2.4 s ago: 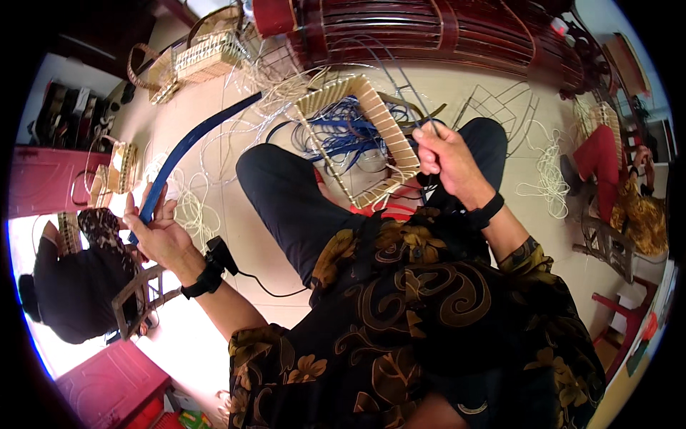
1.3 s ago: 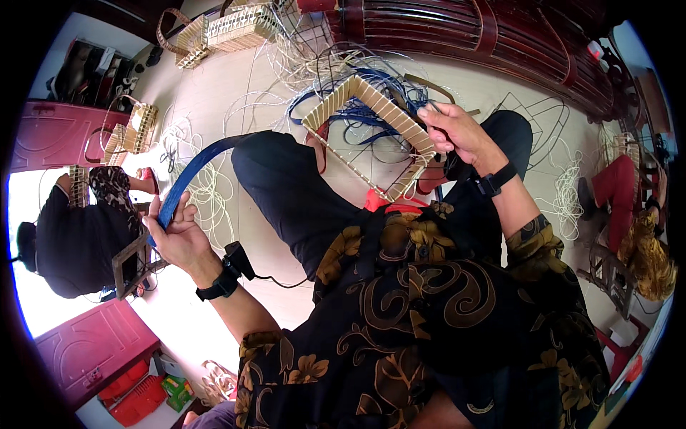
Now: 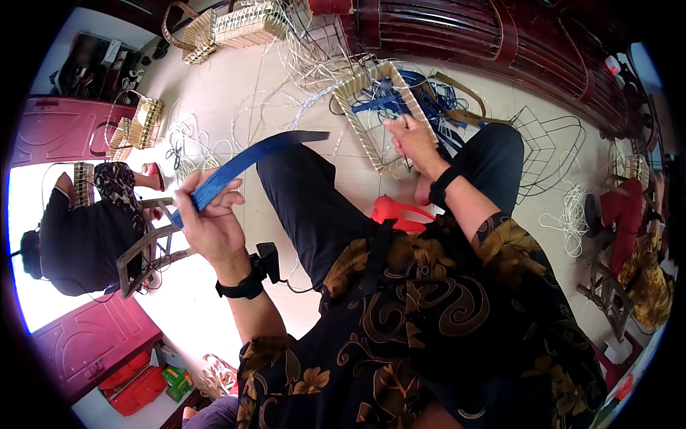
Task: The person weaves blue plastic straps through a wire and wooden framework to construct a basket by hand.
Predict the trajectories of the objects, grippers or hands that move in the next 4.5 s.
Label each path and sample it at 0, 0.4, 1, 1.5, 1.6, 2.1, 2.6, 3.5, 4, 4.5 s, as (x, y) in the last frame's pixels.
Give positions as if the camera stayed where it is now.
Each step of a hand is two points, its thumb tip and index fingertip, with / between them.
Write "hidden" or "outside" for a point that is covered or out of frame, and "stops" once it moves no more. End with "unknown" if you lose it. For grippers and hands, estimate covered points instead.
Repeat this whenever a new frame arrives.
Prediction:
short blue plastic strap: (242, 161) (283, 198) (387, 206) (580, 177) (572, 174) (623, 107) (504, 54) (469, 28) (459, 18) (464, 36)
partly woven wire-frame basket: (384, 116) (358, 134) (357, 164) (357, 164) (357, 164) (357, 164) (364, 126) (375, 132) stops
left hand: (174, 199)/(197, 172) (223, 188)/(271, 184) (243, 145)/(297, 149) (354, 342)/(296, 19) (442, 356)/(462, 50) (342, 134)/(331, 98) (358, 141)/(361, 137) (363, 163)/(370, 162) stops
right hand: (386, 122)/(396, 132) (351, 146)/(355, 153) (434, 197)/(424, 207) (588, 151)/(577, 153) (579, 148)/(569, 151) (621, 132)/(615, 120) (505, 81)/(501, 77) (473, 34)/(470, 34) outside (431, 145)/(432, 140)

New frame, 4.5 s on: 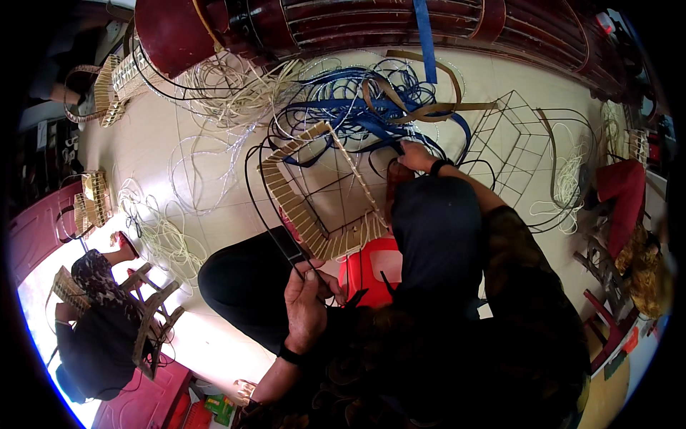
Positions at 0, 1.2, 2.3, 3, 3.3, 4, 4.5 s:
partly woven wire-frame basket: (322, 195) (329, 251) stops
long blue plastic strap: (381, 131) (392, 407) outside (615, 42) (501, 200) (583, 309) (431, 388)
left hand: (310, 271)/(322, 263) (108, 386)/(100, 380) unknown
right hand: (397, 156)/(398, 147) (544, 314)/(548, 307) (506, 397)/(501, 350) (661, 269)/(666, 260) (651, 264)/(653, 250) (564, 356)/(558, 335) (597, 293)/(592, 287)

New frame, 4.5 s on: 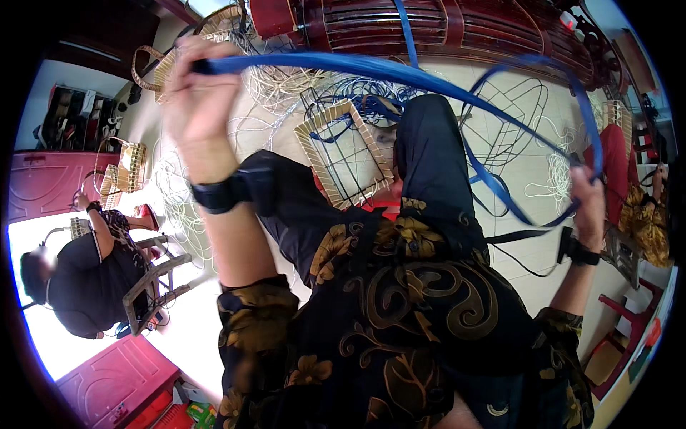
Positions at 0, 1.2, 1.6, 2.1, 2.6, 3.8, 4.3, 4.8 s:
long blue plastic strap: (397, 73) (366, 164) (388, 128) (398, 151) (368, 211) (448, 186) (440, 50) (456, 120)
left hand: (176, 60)/(179, 45) (240, 117)/(243, 100) (173, 134)/(172, 121) (181, 165)/(182, 156) (132, 202)/(139, 195) (373, 153)/(410, 82) (153, 103)/(159, 86) outside
right hand: (580, 174)/(575, 176) (470, 206)/(475, 220) (615, 173)/(615, 184) (635, 172)/(635, 170) (633, 179)/(639, 171) (465, 92)/(432, 65) unknown

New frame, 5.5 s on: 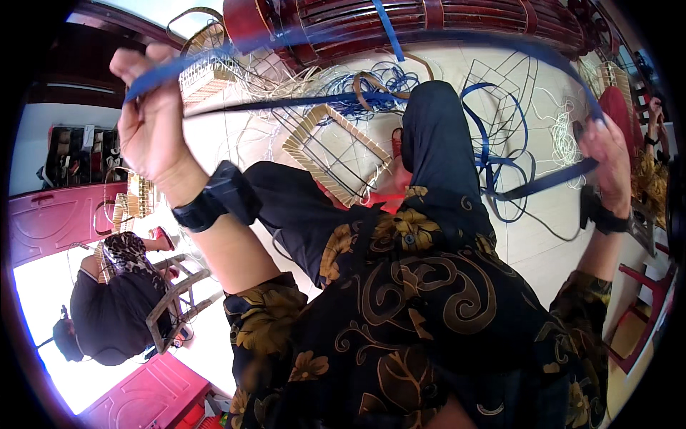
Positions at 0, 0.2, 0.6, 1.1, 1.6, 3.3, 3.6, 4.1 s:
partly woven wire-frame basket: (337, 156) (337, 156) (337, 156) (337, 156) (337, 156) (364, 150) (358, 151) (350, 157)
long blue plastic strap: (397, 35) (384, 92) (490, 152) (423, 172) (375, 145) (536, 151) (504, 120) (485, 111)
left hand: (120, 117)/(114, 73) (118, 139)/(121, 107) (92, 179)/(86, 174) (175, 135)/(184, 122) (416, 177)/(414, 163) (331, 139)/(335, 130) (344, 176)/(349, 175) (315, 158)/(326, 156)
right hand: (598, 122)/(590, 124) (627, 162)/(623, 170) (655, 196)/(650, 203) (648, 162)/(648, 153) (383, 161)/(369, 140) (623, 121)/(614, 113) (534, 114)/(525, 109) (498, 94)/(491, 101)

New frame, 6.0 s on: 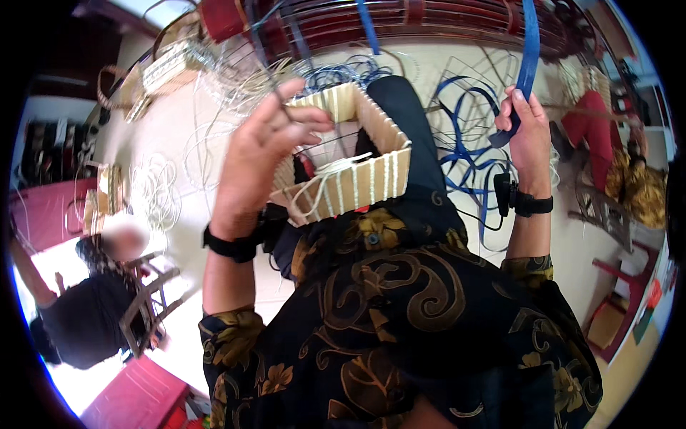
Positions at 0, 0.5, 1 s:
partly woven wire-frame basket: (338, 152) (360, 128) (334, 106)
long blue plastic strap: (472, 139) (483, 155) hidden
left hand: (304, 124)/(303, 86) (250, 33)/(284, 9) (240, 23)/outside
right hand: (517, 94)/(505, 92) (649, 219)/(651, 211) unknown

